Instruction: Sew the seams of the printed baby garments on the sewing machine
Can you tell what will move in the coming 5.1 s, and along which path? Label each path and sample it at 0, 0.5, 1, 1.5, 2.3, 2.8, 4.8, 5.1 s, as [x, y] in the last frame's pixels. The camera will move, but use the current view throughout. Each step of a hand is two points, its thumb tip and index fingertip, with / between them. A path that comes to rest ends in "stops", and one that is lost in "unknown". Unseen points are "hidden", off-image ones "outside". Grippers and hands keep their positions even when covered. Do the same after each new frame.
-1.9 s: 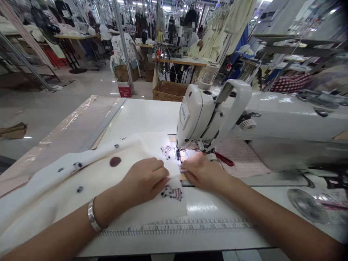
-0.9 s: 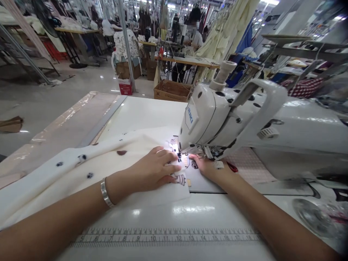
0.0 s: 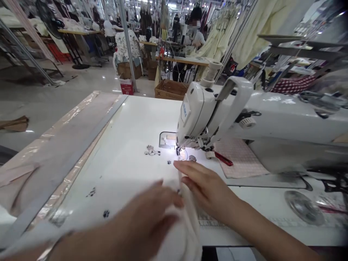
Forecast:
white garment with brown dots and cartoon print: [128, 192] [146, 217] [148, 213] [153, 199] [155, 192] [155, 194] hidden hidden
left hand: [174, 216]/[179, 206] [175, 180]/[178, 169] [177, 178]/[176, 170] [180, 169]/[175, 162] [180, 166]/[174, 148] [180, 167]/[174, 150] unknown
right hand: [189, 176]/[176, 166] [201, 164]/[196, 172] [183, 191]/[182, 166] [185, 179]/[185, 157] [195, 156]/[186, 154] [193, 154]/[187, 154] unknown

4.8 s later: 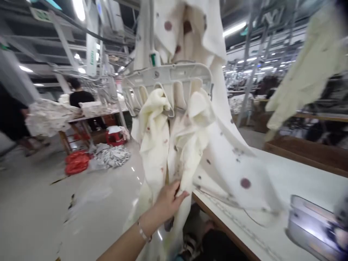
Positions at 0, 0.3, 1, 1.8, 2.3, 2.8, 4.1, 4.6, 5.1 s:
pale yellow garment with red print: [171, 163] [167, 151] [239, 203] [266, 218] [279, 225] [242, 211] [273, 242] outside [282, 186]
gray plastic clip hanger: [166, 78] [149, 76] hidden hidden hidden hidden hidden hidden hidden
left hand: [187, 190]/[185, 185] [195, 210]/[187, 210] unknown

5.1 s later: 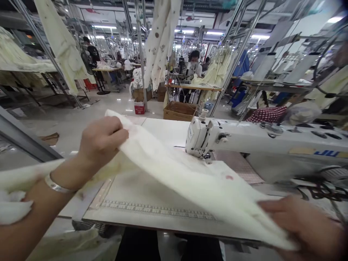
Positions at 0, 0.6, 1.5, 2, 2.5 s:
pale yellow garment with red print: [158, 163] [134, 177] [115, 228] [117, 235] [118, 241]
left hand: [122, 135]/[123, 143] [174, 173]/[174, 161] outside unknown

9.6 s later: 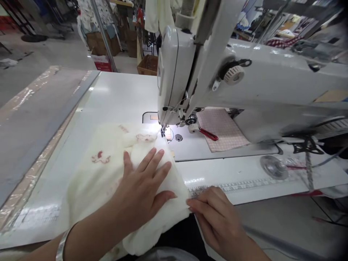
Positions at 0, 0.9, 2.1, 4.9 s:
pale yellow garment with red print: [120, 188] [116, 165] outside [112, 201]
left hand: [173, 190]/[170, 166] [150, 125]/[152, 114] unknown
right hand: [200, 207]/[189, 204] [165, 145]/[160, 143] [210, 232]/[191, 200] [173, 235]/[168, 229]

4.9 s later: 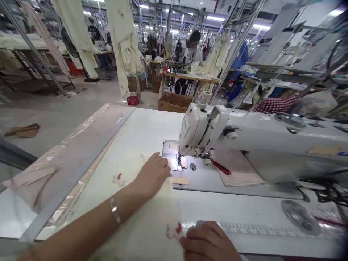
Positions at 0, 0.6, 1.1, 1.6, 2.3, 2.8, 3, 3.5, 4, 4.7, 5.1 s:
pale yellow garment with red print: [139, 214] [152, 214] [155, 200] [138, 190] [142, 178] [137, 178] [128, 190] [137, 247] hidden hidden [135, 216]
left hand: [171, 173]/[168, 173] [185, 190]/[183, 168] [181, 169]/[178, 171] [188, 204]/[191, 204] [175, 188]/[182, 180] [171, 155]/[174, 155] [175, 201]/[176, 183] [191, 179]/[188, 185] unknown

